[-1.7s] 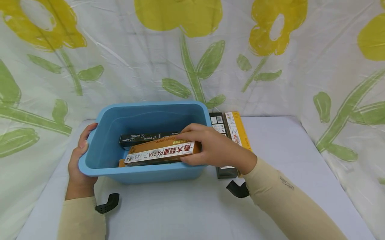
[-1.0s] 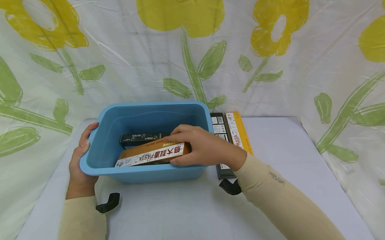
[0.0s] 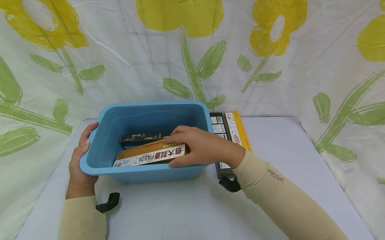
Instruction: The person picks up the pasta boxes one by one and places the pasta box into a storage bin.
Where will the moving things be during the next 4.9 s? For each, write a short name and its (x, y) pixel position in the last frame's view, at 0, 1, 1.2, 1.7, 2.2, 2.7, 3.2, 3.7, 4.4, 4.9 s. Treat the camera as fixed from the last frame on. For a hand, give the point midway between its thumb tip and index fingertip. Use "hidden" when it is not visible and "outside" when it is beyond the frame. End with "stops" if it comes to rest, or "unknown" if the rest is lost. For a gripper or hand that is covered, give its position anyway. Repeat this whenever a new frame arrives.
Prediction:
right hand: (163, 154) (174, 144) (177, 142) (193, 135) (206, 132) (215, 133) (227, 136) (235, 140) (239, 145) (242, 148)

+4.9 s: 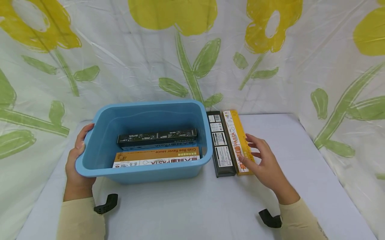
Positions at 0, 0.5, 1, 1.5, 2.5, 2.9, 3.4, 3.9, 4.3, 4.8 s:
yellow and white pasta box: (238, 141) (238, 141) (238, 141) (238, 141) (238, 140) (238, 137) (240, 137) (242, 136) stops
right hand: (239, 146) (241, 150) (241, 153) (240, 157) (240, 159) (242, 157) (245, 155) (247, 153) (249, 152) (251, 152)

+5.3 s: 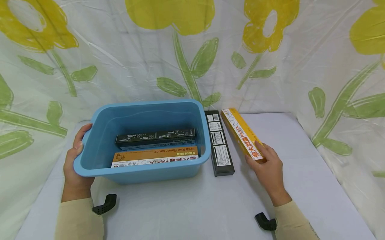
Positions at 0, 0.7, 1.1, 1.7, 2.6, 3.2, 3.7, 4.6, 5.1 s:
yellow and white pasta box: (244, 134) (244, 133) (244, 131) (242, 128) (236, 121) (230, 119) (221, 123) (207, 131) (198, 135)
right hand: (249, 150) (251, 148) (251, 148) (251, 148) (250, 146) (246, 147) (240, 152) (228, 157) (220, 160)

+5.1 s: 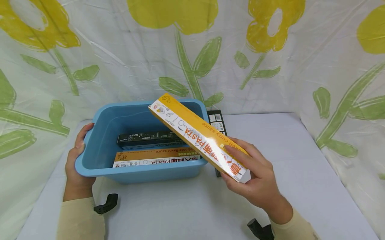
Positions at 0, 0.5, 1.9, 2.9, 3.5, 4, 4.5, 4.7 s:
yellow and white pasta box: (200, 136) (191, 139) (183, 145) (160, 146) (150, 148) (150, 149) (153, 152) (154, 152)
right hand: (222, 161) (215, 162) (203, 149) (179, 146) (170, 150) (171, 151) (172, 150) (174, 148)

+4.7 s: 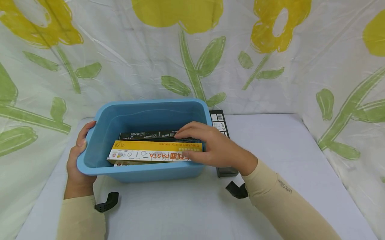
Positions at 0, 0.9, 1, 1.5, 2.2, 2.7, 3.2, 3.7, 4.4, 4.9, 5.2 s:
black pasta box with white labels: (220, 125) (220, 125) (220, 125) (220, 125) (220, 125) (220, 125) (220, 125) (220, 125) (223, 143) stops
right hand: (177, 148) (195, 138) (198, 137) (211, 135) (219, 138) (221, 143) (222, 148) (224, 153) (220, 162) stops

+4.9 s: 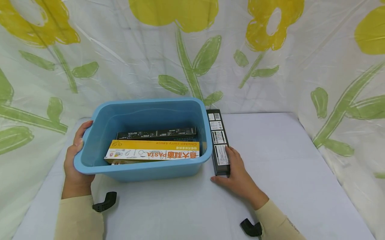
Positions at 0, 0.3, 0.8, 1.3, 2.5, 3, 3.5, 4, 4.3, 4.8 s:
black pasta box with white labels: (219, 141) (219, 141) (220, 139) (222, 137) (225, 134) (226, 134) (227, 135) (228, 131) (228, 130) (230, 125)
right hand: (216, 161) (216, 160) (220, 158) (222, 156) (227, 153) (231, 151) (232, 150) (232, 150) (233, 149) (238, 148)

